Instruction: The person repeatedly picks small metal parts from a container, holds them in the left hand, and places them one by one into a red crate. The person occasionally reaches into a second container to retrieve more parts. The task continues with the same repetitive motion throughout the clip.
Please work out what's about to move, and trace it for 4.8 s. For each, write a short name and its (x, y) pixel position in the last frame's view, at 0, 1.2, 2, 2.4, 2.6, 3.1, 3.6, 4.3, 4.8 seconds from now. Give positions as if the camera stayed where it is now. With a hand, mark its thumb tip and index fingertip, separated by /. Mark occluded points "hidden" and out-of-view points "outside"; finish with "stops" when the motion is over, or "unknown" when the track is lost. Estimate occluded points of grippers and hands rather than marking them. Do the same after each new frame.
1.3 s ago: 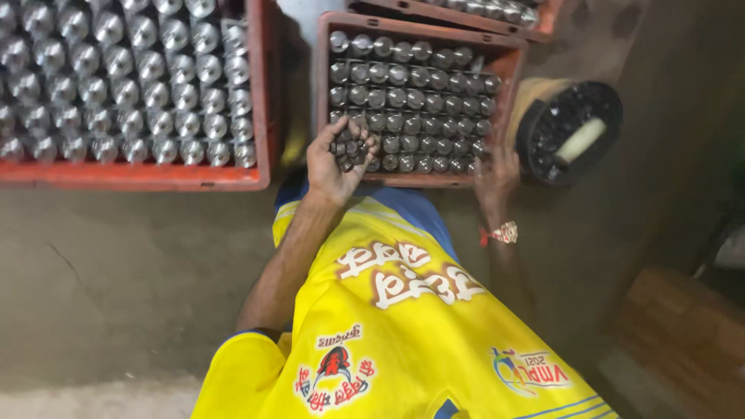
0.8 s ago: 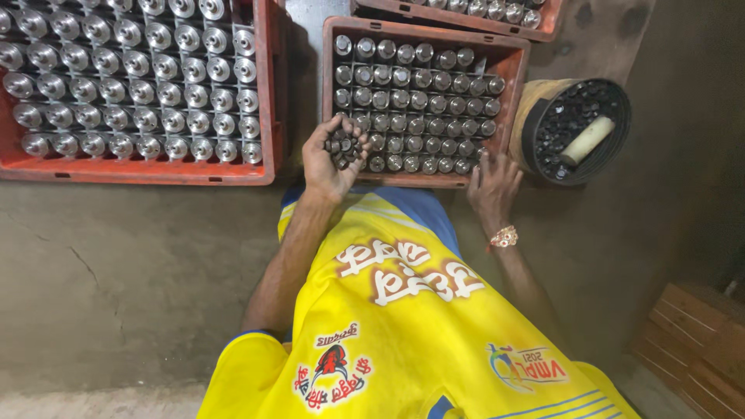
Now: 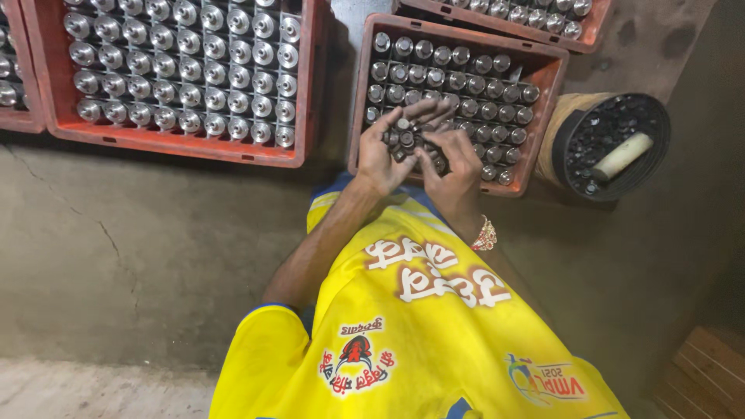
left hand: (397, 110)/(434, 104) (392, 101)/(408, 113) (412, 117)/(448, 115) (410, 115)/(435, 120) (408, 114)/(432, 120) (400, 108)/(423, 112) (396, 110)/(417, 111) (391, 108)/(413, 110) (397, 111)/(429, 112)
right hand: (418, 149)/(426, 135) (501, 192)/(511, 181) (440, 152)/(448, 143) (491, 181)/(498, 181) (490, 177)/(497, 177) (475, 157)/(478, 155) (427, 156)/(433, 147) (465, 185)/(473, 176) (420, 144)/(423, 132)

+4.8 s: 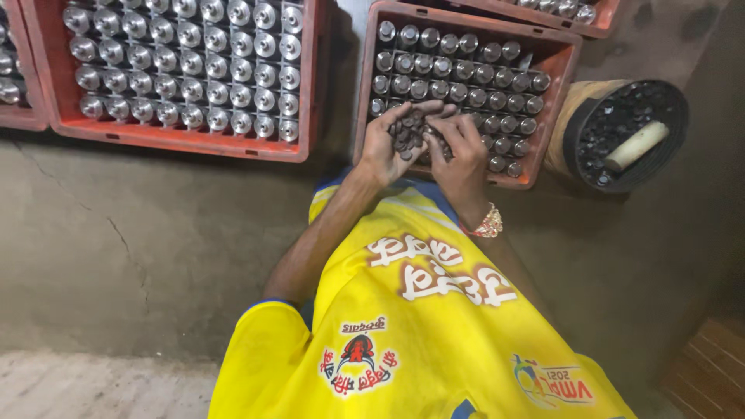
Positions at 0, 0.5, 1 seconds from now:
right hand: (428, 137)/(431, 124) (467, 160)/(479, 158) (461, 169)/(463, 163)

